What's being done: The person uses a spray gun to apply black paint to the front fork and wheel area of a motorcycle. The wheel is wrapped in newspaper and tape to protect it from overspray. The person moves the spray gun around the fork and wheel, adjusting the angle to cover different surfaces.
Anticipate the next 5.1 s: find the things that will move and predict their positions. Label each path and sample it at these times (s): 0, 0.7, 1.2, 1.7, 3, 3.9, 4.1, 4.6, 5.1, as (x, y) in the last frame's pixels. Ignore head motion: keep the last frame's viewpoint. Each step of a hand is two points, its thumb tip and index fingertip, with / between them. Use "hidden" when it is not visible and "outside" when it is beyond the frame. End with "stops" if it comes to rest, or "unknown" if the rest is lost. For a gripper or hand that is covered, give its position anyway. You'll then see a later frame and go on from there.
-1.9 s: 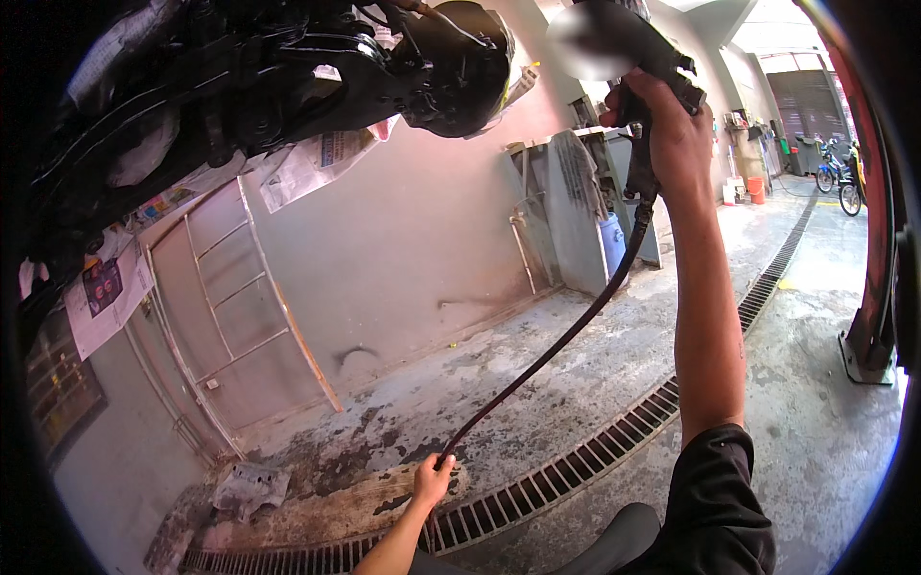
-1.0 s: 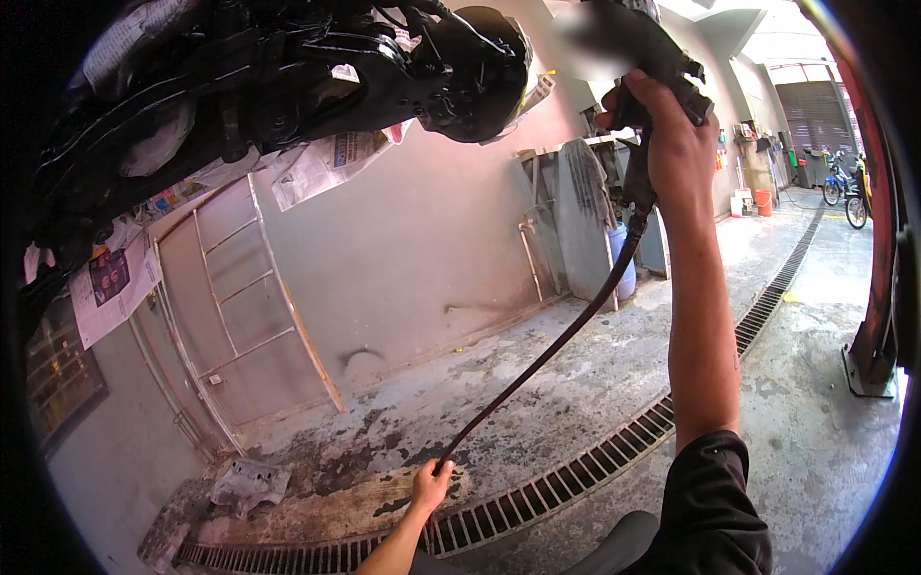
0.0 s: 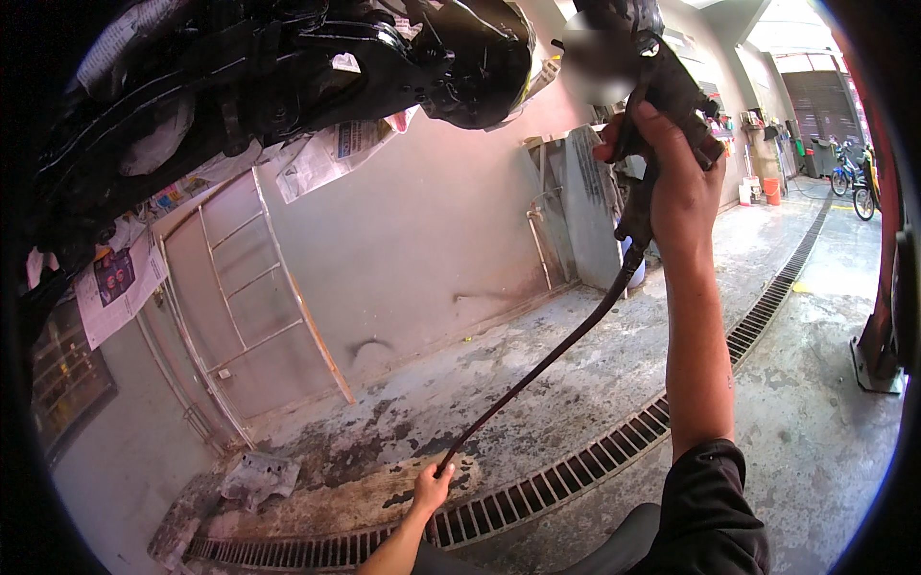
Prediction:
paint spray gun with black cup: (655, 86) (651, 102) (670, 99) (670, 107) (726, 135) (612, 32) (622, 18) (613, 2) (594, 17)
dark red air hose: (547, 362) (543, 374) (537, 367) (545, 372) (597, 375) (627, 302) (656, 297) (644, 306) (625, 314)
left hand: (452, 464)/(446, 477) (442, 469)/(437, 469) (434, 468)/(428, 468) (438, 463)/(433, 463) (464, 442)/(457, 438) (519, 389)/(514, 396) (541, 382)/(534, 387) (531, 403)/(524, 409) (512, 417)/(504, 419)
right hand: (643, 107)/(622, 104) (634, 119)/(615, 114) (654, 105)/(631, 105) (653, 116)/(635, 113) (719, 137)/(693, 126) (599, 46)/(593, 42) (618, 44)/(622, 45) (601, 24)/(612, 27) (592, 41)/(597, 47)

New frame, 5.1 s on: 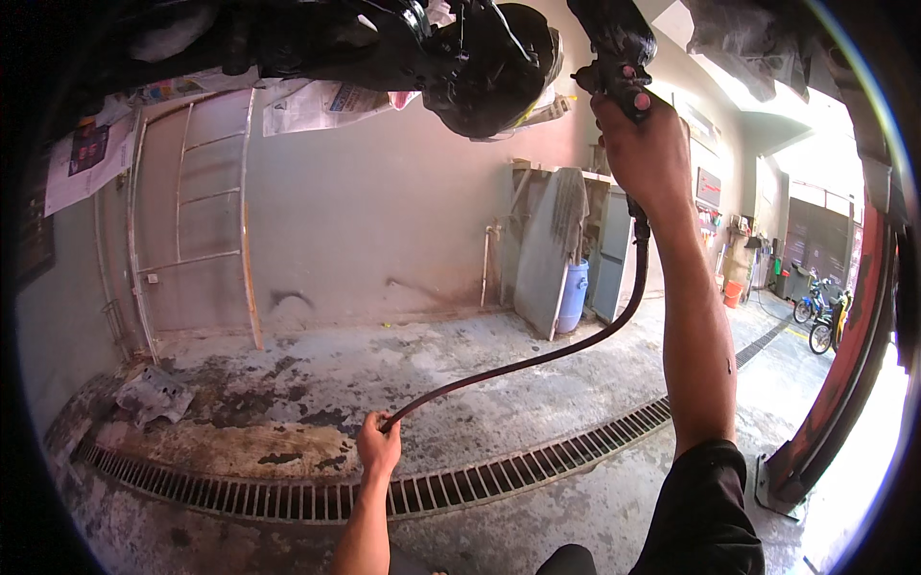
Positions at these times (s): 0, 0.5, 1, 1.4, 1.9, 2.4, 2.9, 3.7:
paint spray gun with black cup: (619, 75) (619, 16) (624, 42) (618, 14) (615, 11) (622, 4) (625, 11) (653, 17)
dark red air hose: (535, 361) (533, 320) (536, 336) (527, 312) (524, 308) (527, 294) (538, 306) (563, 318)
right hand: (604, 97)/(608, 104) (595, 32)/(605, 52) (605, 61)/(611, 69) (600, 23)/(599, 36) (606, 8)/(594, 12) outside (611, 3)/(597, 5) (657, 10)/(641, 11)

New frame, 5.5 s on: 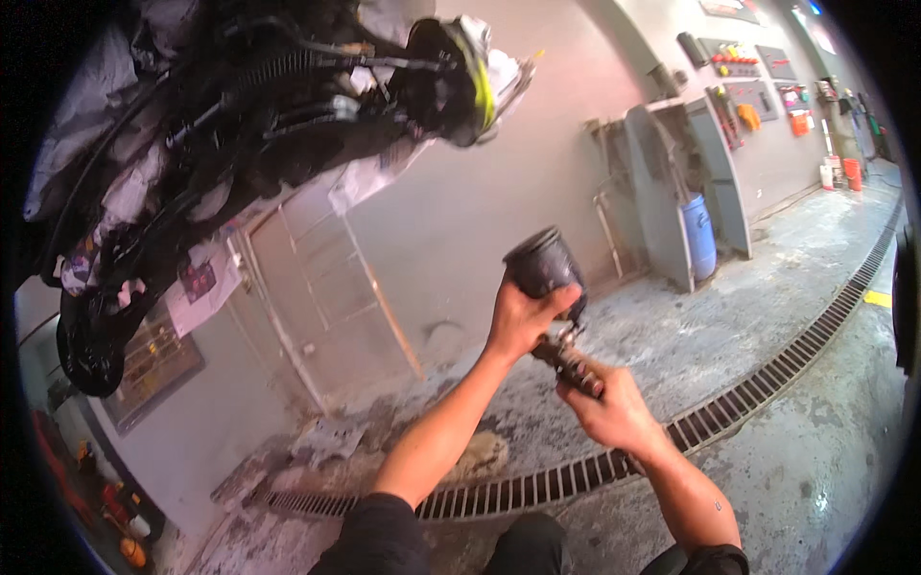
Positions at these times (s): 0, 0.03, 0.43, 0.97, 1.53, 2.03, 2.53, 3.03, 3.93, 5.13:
paint spray gun with black cup: (558, 328) (562, 327) (614, 302) (610, 258) (609, 205) (620, 144) (590, 103) (598, 51) (533, 11) outside
dark red air hose: hidden hidden hidden (554, 384) (493, 389) (415, 391) (588, 197) (566, 156) (562, 75) (469, 45)
left hand: (574, 290)/(558, 280) (577, 293)/(562, 281) (545, 276)/(509, 256) (602, 248)/(588, 220) (609, 176)/(565, 159) (619, 122)/(572, 116) (593, 74)/(543, 81) (536, 95)/(530, 135) (626, 287)/(631, 282) (590, 304)/(587, 285)
right hand: (564, 392)/(566, 353) (569, 393)/(571, 353) (612, 359)/(618, 324) (628, 324)/(622, 286) (609, 289)/(611, 262) (642, 223)/(636, 216) (621, 162)/(613, 165) (605, 53)/(614, 67) (523, 110)/(542, 110) outside

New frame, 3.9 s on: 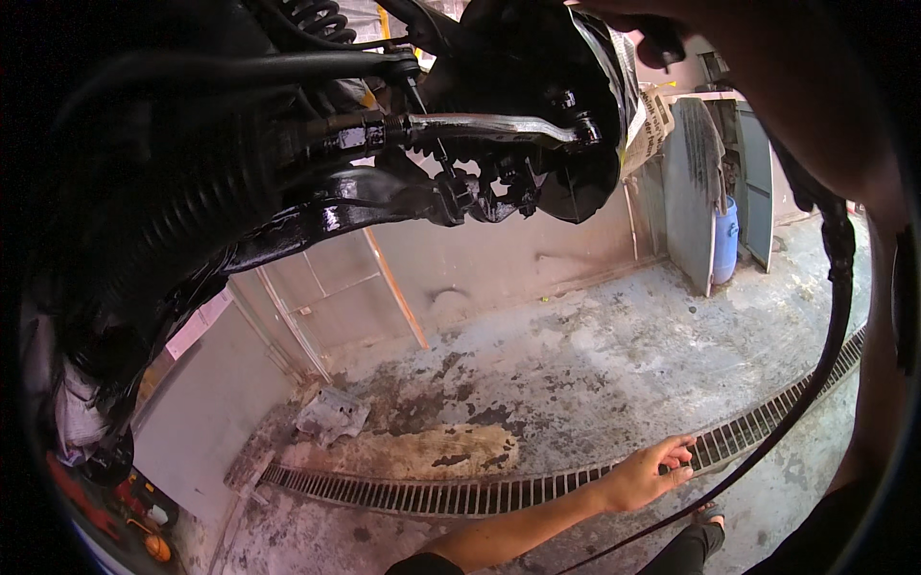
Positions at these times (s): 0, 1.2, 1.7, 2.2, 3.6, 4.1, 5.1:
paint spray gun with black cup: (799, 172) (807, 118) (780, 53) outside outside (765, 26) (738, 27)
dark red air hose: (784, 428) (754, 483) (773, 508) (787, 471) (835, 487) (757, 449) (691, 321)
left hand: (689, 473)/(691, 438) (653, 473)/(651, 427) (648, 470)/(645, 422) (648, 462)/(643, 414) (644, 450)/(632, 405) (626, 454)/(613, 413) (620, 470)/(627, 428)
right hand: (721, 486)/(734, 419) outside outside outside unknown

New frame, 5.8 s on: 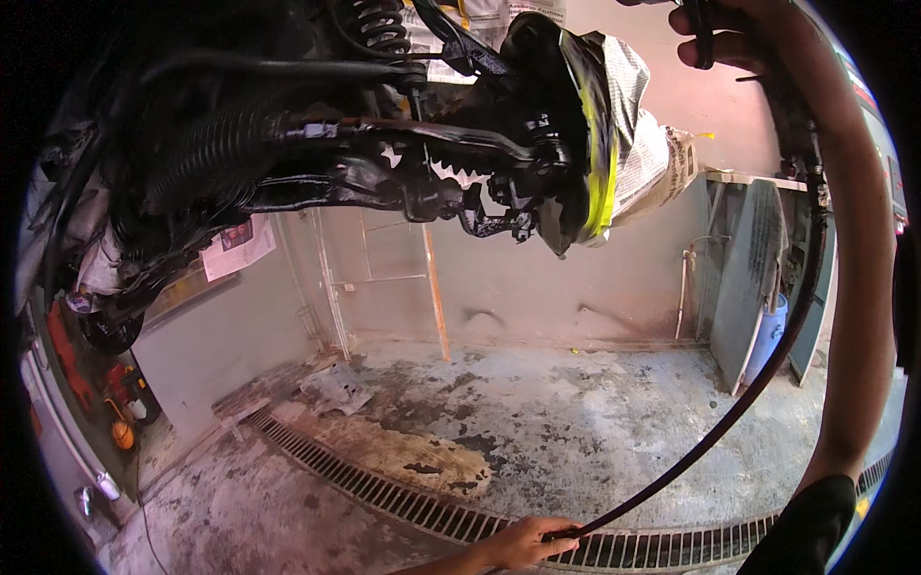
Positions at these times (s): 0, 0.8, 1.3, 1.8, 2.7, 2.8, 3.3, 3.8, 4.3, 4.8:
paint spray gun with black cup: (763, 65) (717, 41) (701, 34) (679, 21) outside outside outside outside outside (701, 42)
dark red air hose: (734, 414) (735, 362) (686, 358) (670, 390) (666, 373) (645, 375) (536, 498) (506, 487) (888, 244) (861, 322)
left hand: (569, 542)/(581, 532) (599, 506)/(601, 494) (632, 486)/(616, 486) (620, 493)/(606, 508) (631, 492)/(615, 520) (618, 506)/(603, 533) outside outside outside (801, 339)/(765, 320)

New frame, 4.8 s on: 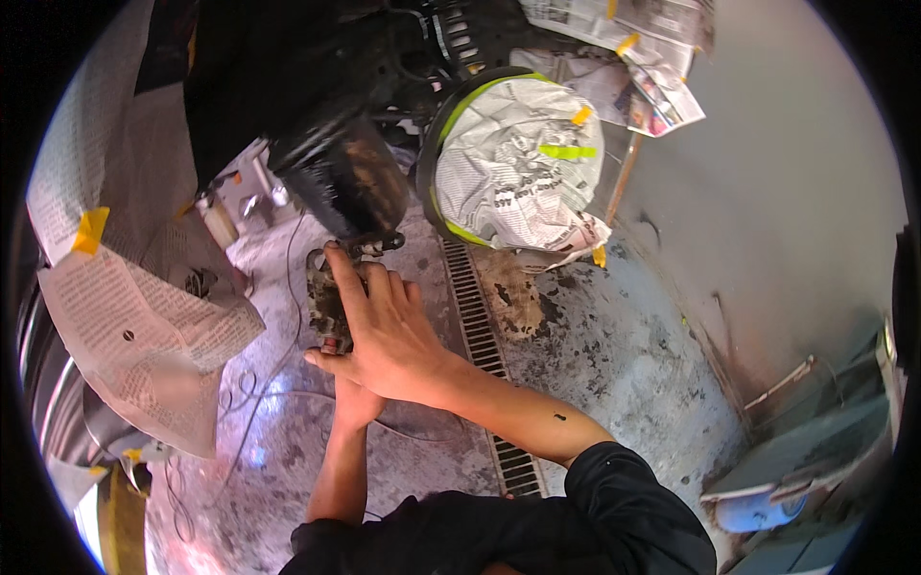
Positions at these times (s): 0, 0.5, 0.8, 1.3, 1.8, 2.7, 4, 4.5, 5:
paint spray gun with black cup: (338, 244) (309, 282) (293, 261) (342, 254) (436, 260) (444, 319) (391, 150) (415, 112) (416, 120)
dark red air hose: (417, 436) (397, 394) (370, 368) (315, 344) (311, 366) (388, 466) (432, 431) (449, 417) (462, 429)
left hand: (394, 360)/(371, 320) (341, 339)/(327, 300) (303, 294)/(300, 273) (372, 323)/(335, 302) (442, 377)/(393, 294) (485, 306)/(421, 212) (361, 399)/(333, 387) (369, 402)/(341, 389) (374, 401)/(346, 385)
right hand: (321, 359)/(341, 247) (413, 371)/(414, 309) (492, 412)/(501, 399) (372, 364)/(362, 277) (441, 341)/(446, 276) (424, 397)/(449, 335) (373, 187)/(395, 162) (396, 116)/(418, 120) (405, 105)/(430, 107)

